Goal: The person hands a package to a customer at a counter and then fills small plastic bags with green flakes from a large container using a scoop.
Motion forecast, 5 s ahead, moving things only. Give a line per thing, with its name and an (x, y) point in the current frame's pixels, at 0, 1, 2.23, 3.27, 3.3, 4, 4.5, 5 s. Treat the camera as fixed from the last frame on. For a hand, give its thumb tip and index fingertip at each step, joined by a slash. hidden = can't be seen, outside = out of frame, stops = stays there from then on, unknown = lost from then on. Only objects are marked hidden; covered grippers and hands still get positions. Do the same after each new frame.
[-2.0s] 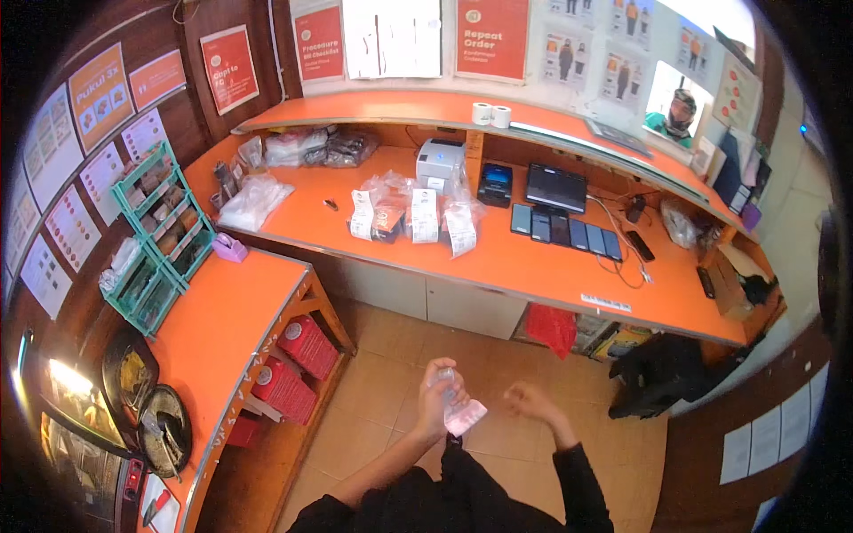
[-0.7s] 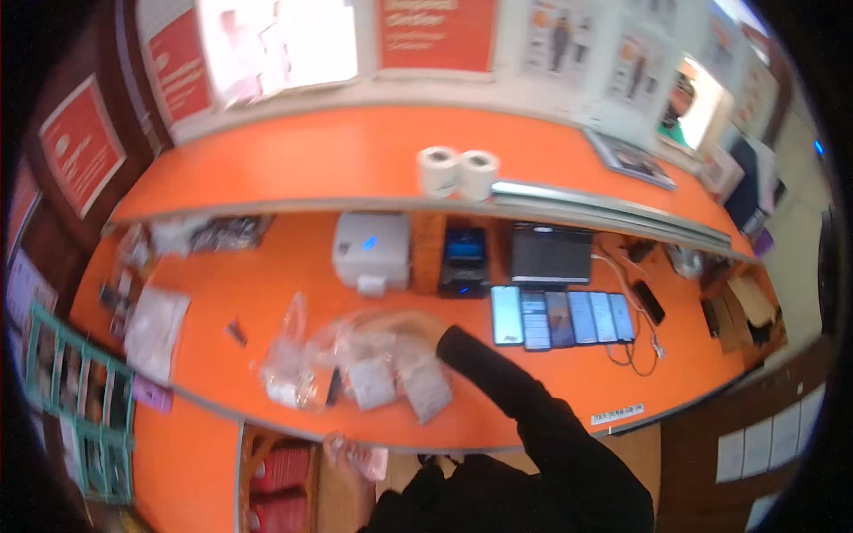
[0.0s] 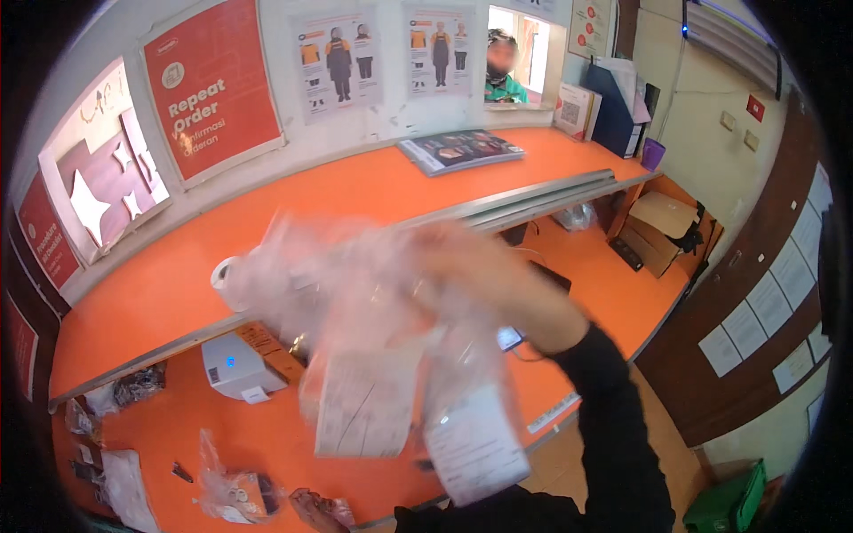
takeaway food bags with receipts: (397, 370) (554, 143) hidden hidden hidden hidden hidden hidden
stack of empty small plastic bags: (336, 510) hidden outside hidden hidden hidden hidden hidden
left hand: (292, 501)/(303, 496) (448, 419)/(449, 428) outside unknown
right hand: (402, 266)/(387, 274) (564, 85)/(566, 91) outside unknown

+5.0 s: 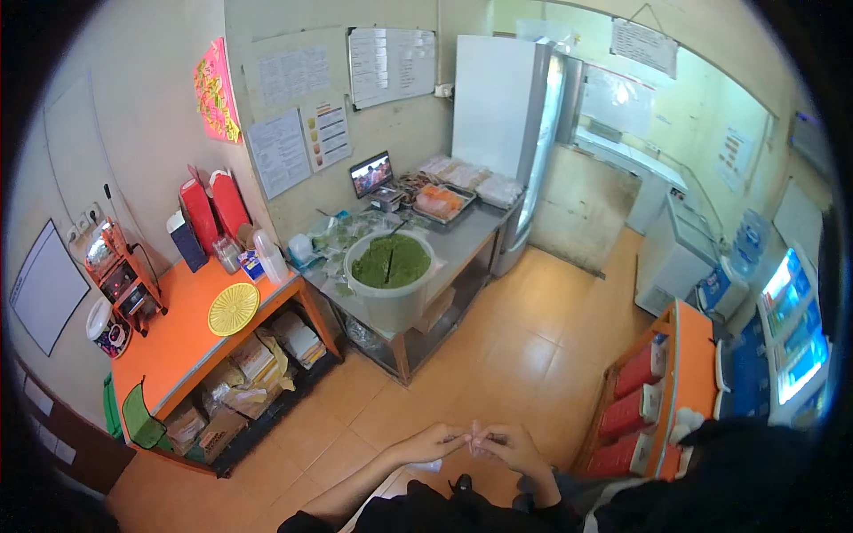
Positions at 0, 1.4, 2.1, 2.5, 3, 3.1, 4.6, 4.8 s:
stack of empty small plastic bags: (426, 464) (460, 411) hidden hidden hidden hidden hidden hidden
small clear zip bag: (476, 438) hidden (630, 410) (552, 414) (543, 421) (542, 424) hidden hidden
left hand: (469, 442)/(463, 448) (501, 384)/(496, 394) (533, 417)/(529, 420) (552, 422)/(543, 425) (546, 417)/(536, 433) (545, 420)/(536, 436) (522, 417)/(525, 386) (500, 407)/(499, 384)
right hand: (475, 447)/(477, 446) (727, 443)/(735, 438) (632, 414)/(631, 415) (553, 416)/(555, 420) (547, 420)/(544, 424) (544, 426)/(542, 430) (525, 400)/(526, 395) (511, 392)/(514, 385)

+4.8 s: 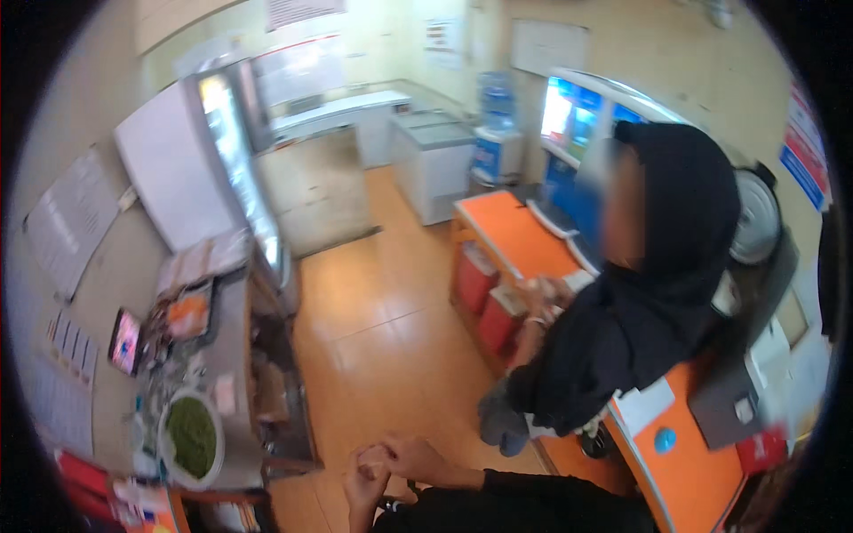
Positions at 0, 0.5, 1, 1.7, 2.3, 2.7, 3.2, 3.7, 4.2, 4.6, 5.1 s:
stack of empty small plastic bags: hidden hidden hidden hidden hidden (218, 509) (213, 491) (204, 483) (203, 482) (212, 474) (208, 470)
small clear zip bag: hidden (386, 467) (382, 461) (349, 455) (242, 511) (189, 499) (185, 487) (173, 463) (176, 453) (190, 439) (184, 441)
metal scooping spoon: (196, 433) (196, 433) (196, 433) (196, 433) (209, 442) (217, 448) (209, 434) (209, 426) (201, 412) (171, 406) (203, 431)
left hand: (390, 464)/(369, 447) (406, 475)/(386, 451) (404, 470)/(381, 445) (364, 464)/(346, 455) (253, 503)/(237, 498) (184, 496)/(180, 496) (181, 483)/(175, 488) (181, 456)/(169, 459) (184, 447)/(170, 446) (196, 436)/(182, 437) (193, 438)/(179, 443)
right hand: (381, 455)/(378, 444) (394, 472)/(385, 466) (393, 461)/(383, 453) (362, 438)/(352, 435) (204, 434)/(196, 433) (213, 434)/(212, 432) (219, 431)/(218, 429) (208, 411)/(212, 408) (201, 398)/(204, 397) (177, 389)/(178, 388) (218, 419)/(214, 416)

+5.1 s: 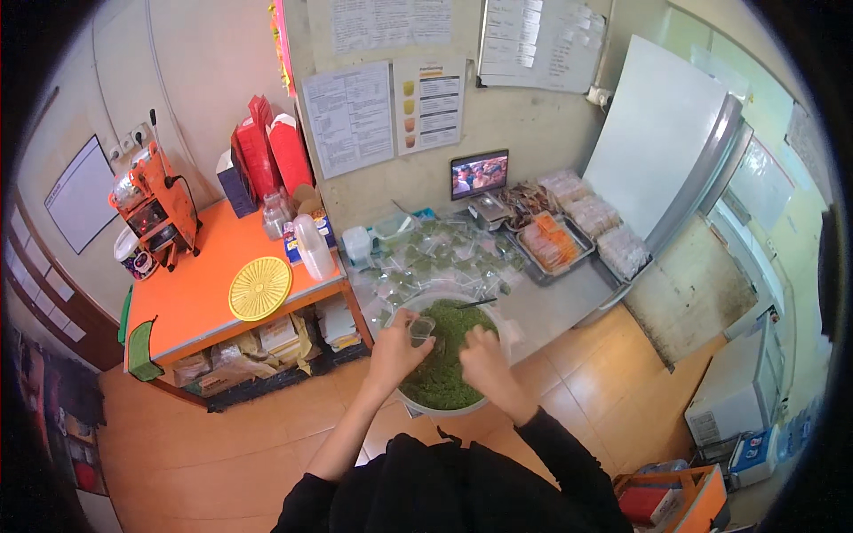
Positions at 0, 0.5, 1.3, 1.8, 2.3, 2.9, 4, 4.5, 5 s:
stack of empty small plastic bags: (405, 381) (413, 384) (406, 387) (381, 376) (401, 366) (400, 374) (405, 393) (403, 389) (400, 384)
small clear zip bag: (420, 329) (429, 342) (429, 365) (452, 355) hidden hidden hidden hidden hidden
small clear zip bag: hidden hidden hidden hidden hidden (427, 344) (437, 358) (442, 354) (438, 343)
left hand: (431, 341)/(412, 321) (428, 338)/(418, 332) (412, 358)/(408, 357) (381, 342)/(379, 341) (372, 315)/(375, 315) (373, 313)/(381, 321) (445, 360)/(441, 360) (437, 356)/(437, 343) (450, 363)/(442, 318)
right hand: (469, 361)/(470, 354) (443, 339)/(446, 322) (423, 360)/(429, 353) (460, 346)/(469, 338) (449, 288)/(469, 268) (452, 323)/(455, 321) (444, 367)/(453, 373) (462, 343)/(463, 341) (455, 340)/(460, 338)

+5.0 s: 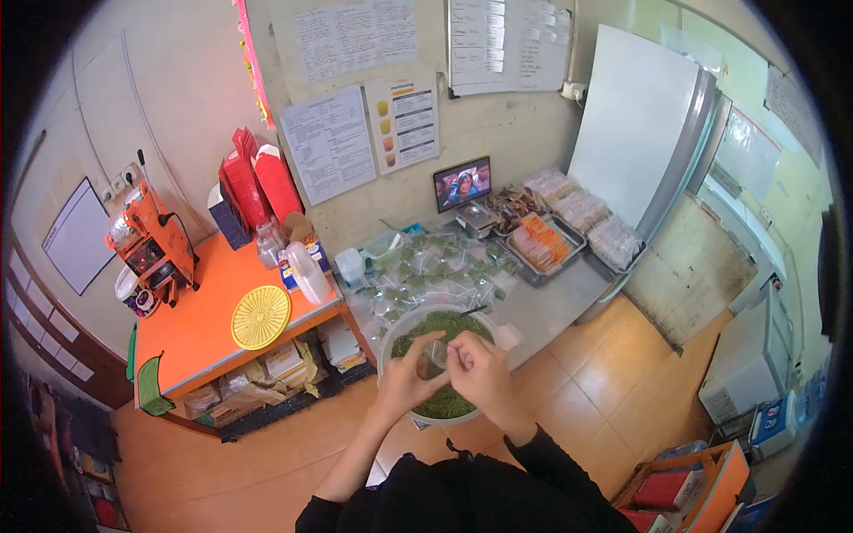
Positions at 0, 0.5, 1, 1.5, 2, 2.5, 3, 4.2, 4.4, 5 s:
stack of empty small plastic bags: (403, 397) (400, 392) (394, 395) (395, 393) (417, 391) (403, 397) (413, 396) (408, 390) (407, 390) (415, 368)
small clear zip bag: (436, 354) (401, 347) (392, 344) (412, 341) (439, 342) (412, 344) (432, 355) (428, 353) (428, 340) hidden
metal scooping spoon: hidden (447, 356) (447, 352) (468, 349) (454, 330) hidden hidden hidden hidden hidden
left hand: (450, 373)/(437, 330) (416, 360)/(403, 330) (409, 353)/(397, 328) (424, 355)/(413, 328) (453, 354)/(439, 329) (430, 352)/(416, 341) (418, 349)/(418, 347) (406, 345)/(406, 342) (403, 334)/(402, 329) (370, 317)/(378, 334)
right hand: (452, 350)/(456, 348) (472, 364)/(470, 360) (477, 348)/(473, 342) (487, 339)/(489, 343) (474, 331)/(477, 326) (442, 360)/(441, 337) (443, 350)/(446, 345) (449, 349)/(455, 345) (446, 331)/(453, 324) (428, 348)/(433, 346)

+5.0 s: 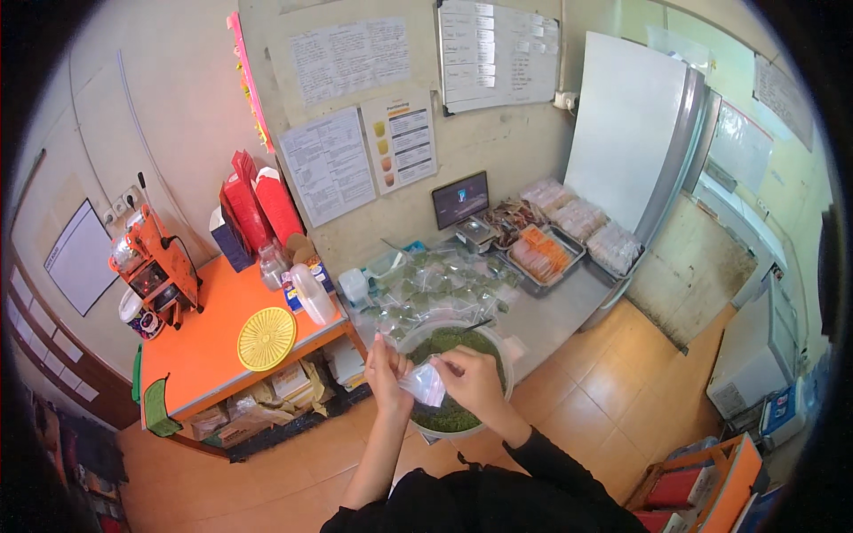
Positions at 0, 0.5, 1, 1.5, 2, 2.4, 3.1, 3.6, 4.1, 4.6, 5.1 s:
stack of empty small plastic bags: (422, 384) (427, 394) hidden hidden hidden hidden (417, 402) (416, 400) (419, 403) stops
small clear zip bag: hidden (452, 361) (457, 358) (456, 351) (456, 354) (430, 355) (423, 355) (429, 350) (453, 362) (428, 358) (444, 362)
metal scooping spoon: hidden hidden hidden hidden hidden (473, 373) (479, 374) (487, 361) (461, 344) hidden hidden
left hand: (377, 335)/(384, 352) (442, 346)/(443, 341) (458, 353)/(452, 353) (447, 362)/(436, 359) (462, 371)/(450, 339) (443, 361)/(429, 338) (436, 359)/(423, 341) (441, 358)/(426, 337) (467, 366)/(451, 344) (443, 363)/(429, 350) (425, 356)/(424, 353)
right hand: (434, 364)/(440, 361) (454, 343)/(464, 346) (461, 363)/(467, 361) (472, 350)/(484, 354) (478, 348)/(480, 344) (482, 372)/(477, 364) (494, 374)/(497, 373) (503, 348)/(505, 350) (489, 342)/(486, 337) (457, 375)/(455, 356) (458, 353)/(461, 348)

